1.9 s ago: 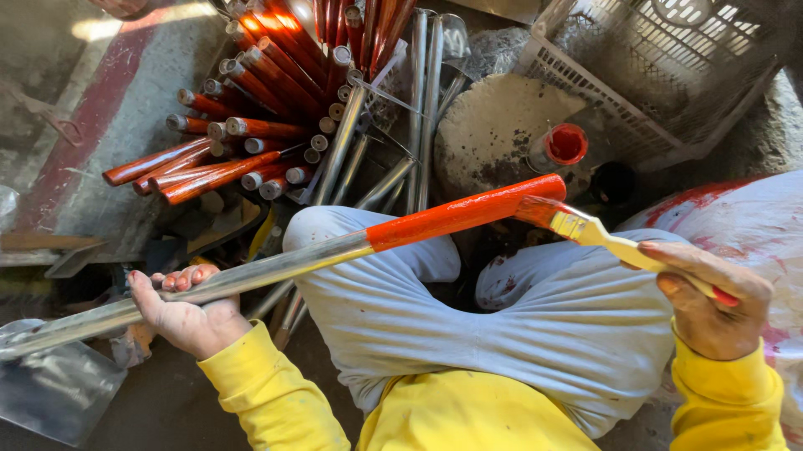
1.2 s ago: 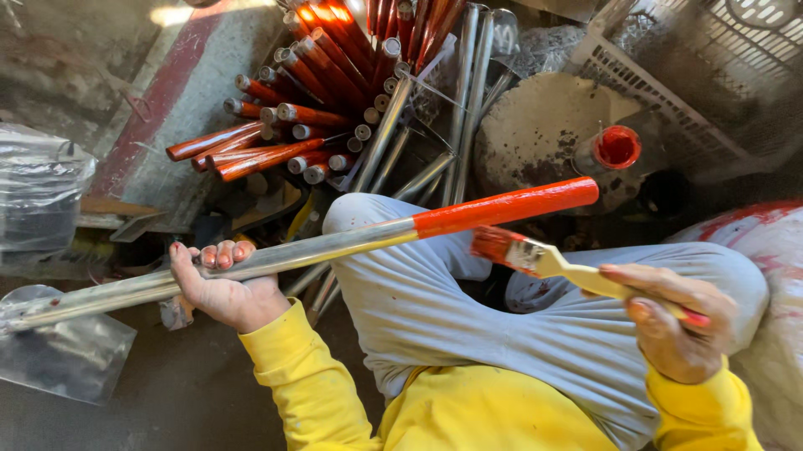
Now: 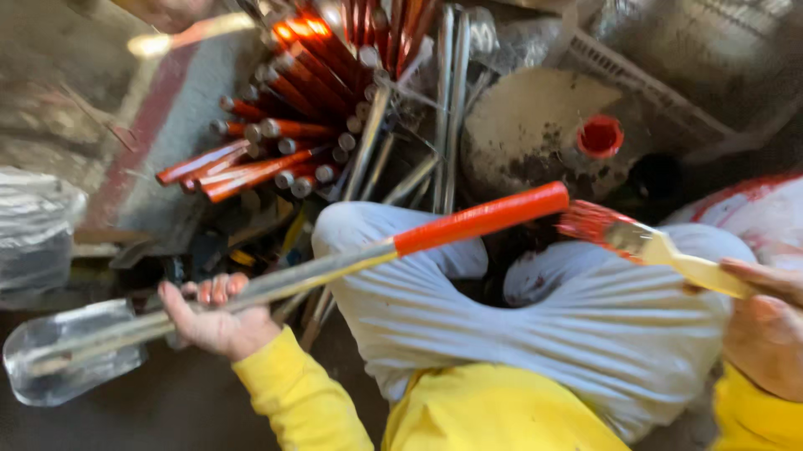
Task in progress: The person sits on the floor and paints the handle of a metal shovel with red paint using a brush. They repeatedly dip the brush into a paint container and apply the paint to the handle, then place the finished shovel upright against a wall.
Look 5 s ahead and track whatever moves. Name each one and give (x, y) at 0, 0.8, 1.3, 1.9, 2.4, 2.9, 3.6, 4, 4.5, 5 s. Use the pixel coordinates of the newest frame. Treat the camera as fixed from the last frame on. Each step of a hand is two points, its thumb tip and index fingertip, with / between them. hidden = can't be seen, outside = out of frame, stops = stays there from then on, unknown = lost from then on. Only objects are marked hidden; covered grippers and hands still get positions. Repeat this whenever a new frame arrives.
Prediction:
metal shovel with red-painted handle: (295, 279) (290, 288) (298, 284) (282, 280) (270, 284) (302, 280) (283, 320) (285, 317) (279, 329) (279, 332)
paintbrush with pale yellow handle: (684, 262) (553, 270) (625, 259) (661, 251) outside (578, 287) (557, 258) (686, 220) (499, 286) (675, 221)
left hand: (154, 280)/(187, 289) (167, 289)/(192, 299) (147, 289)/(176, 300) (133, 283)/(164, 297) (125, 295)/(176, 293) (157, 311)/(190, 312) (159, 353)/(195, 351) (159, 350)/(193, 348) (127, 399)/(179, 374) (129, 398)/(179, 372)
right hand: (728, 287)/(711, 265) (598, 288)/(584, 262) (671, 284)/(656, 259) (710, 276)/(696, 250) outside/(802, 284) (645, 315)/(622, 287) (599, 274)/(579, 248) (745, 247)/(727, 223) (542, 299)/(521, 277) (730, 240)/(707, 219)

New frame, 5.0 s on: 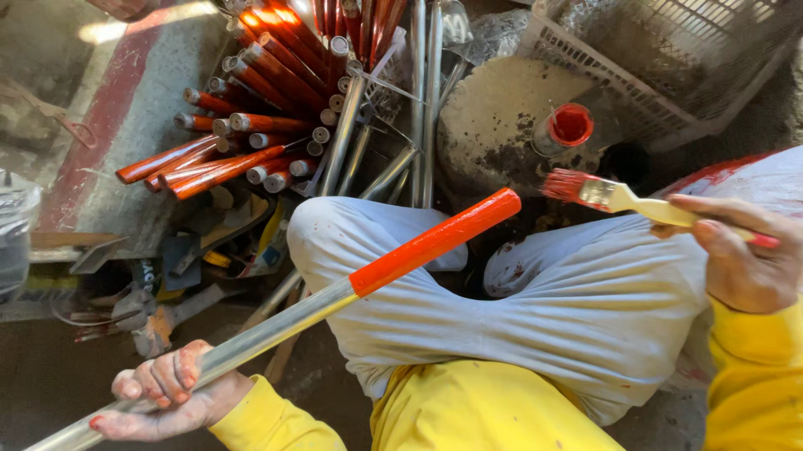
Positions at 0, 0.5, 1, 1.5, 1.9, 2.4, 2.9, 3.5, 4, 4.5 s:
metal shovel with red-painted handle: (257, 340) (244, 348) (258, 345) (255, 347) (254, 343) (250, 351) (248, 360) (229, 343) (240, 323) (254, 349)
paintbrush with pale yellow handle: (650, 208) (491, 273) (665, 217) (516, 260) (641, 216) (674, 233) (508, 284) (691, 202) (650, 237) (530, 265)
left hand: (95, 423)/(150, 390) (75, 448)/(134, 409) (87, 432)/(126, 407) (69, 450)/(136, 412) outside/(123, 417) outside/(113, 430) outside/(102, 447) outside/(11, 418) (37, 432)/(101, 397) outside/(108, 449)
right hand: (703, 225)/(680, 205) (543, 279)/(518, 261) (720, 227)/(697, 213) (577, 251)/(538, 243) (693, 217)/(668, 206) (689, 248)/(675, 243) (563, 278)/(525, 265) (708, 214)/(687, 205) (667, 248)/(643, 237) (608, 262)/(564, 243)

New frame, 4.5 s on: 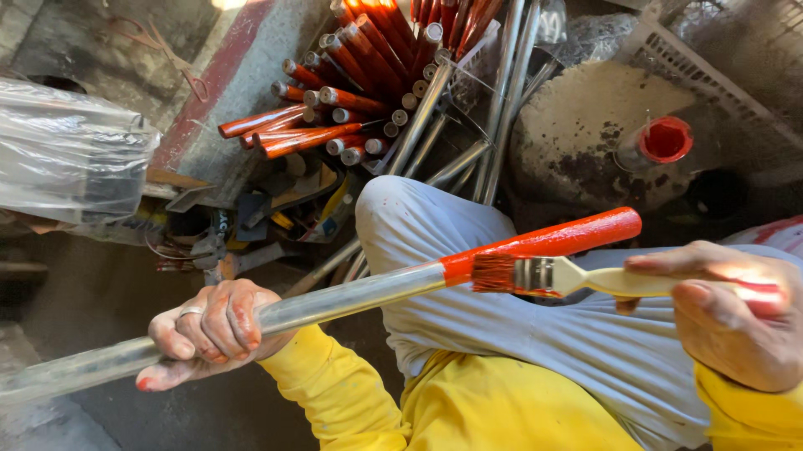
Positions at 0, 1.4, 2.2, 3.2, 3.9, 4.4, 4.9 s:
paintbrush with pale yellow handle: (605, 279) (601, 275) (790, 255) (799, 248) (642, 289) (699, 266) (621, 258)
left hand: (139, 389)/(197, 358) (156, 357)/(213, 333) (182, 359)/(188, 358) (137, 352)/(175, 334) (147, 388)/(205, 349) (180, 372)/(200, 366) (213, 357)/(209, 365)
right hand: (699, 290)/(648, 264) (678, 287)/(634, 262) outside outside (738, 306)/(685, 277) (760, 283)/(732, 257) (703, 249)/(651, 245)

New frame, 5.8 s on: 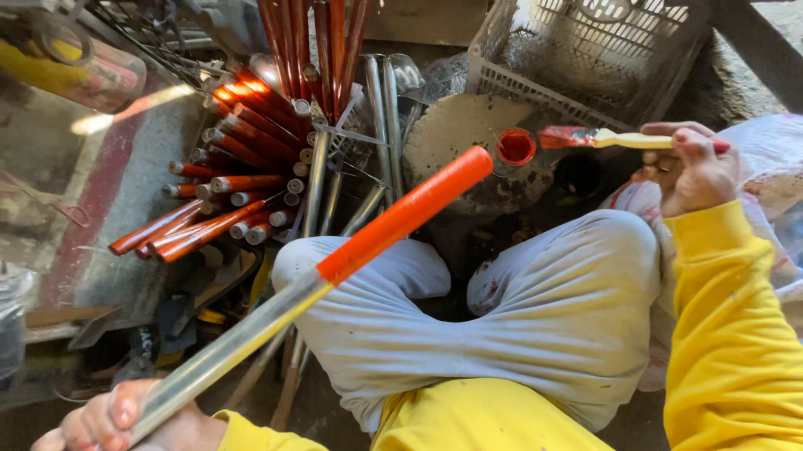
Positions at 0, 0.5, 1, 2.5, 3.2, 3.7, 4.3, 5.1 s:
metal shovel with red-painted handle: (213, 361) (255, 300) (260, 277) (255, 302) (259, 298) (270, 286) (402, 202) (657, 62)
paintbrush with pale yellow handle: (631, 140) (592, 130) (578, 144) (567, 152) (547, 153) (540, 151) (549, 184) hidden
left hand: outside/(97, 449) (103, 391)/(159, 355) (152, 366)/(193, 336) (162, 371)/(192, 348) (158, 371)/(197, 344) (160, 363)/(201, 337) (210, 248)/(263, 238) (368, 73)/(441, 79)
right hand: (678, 136)/(658, 137) (624, 149)/(612, 129) (610, 174)/(599, 150) (591, 182)/(586, 163) (561, 188)/(563, 166) (563, 190)/(569, 167) (405, 256)/(390, 191) (549, 86)/(548, 39)

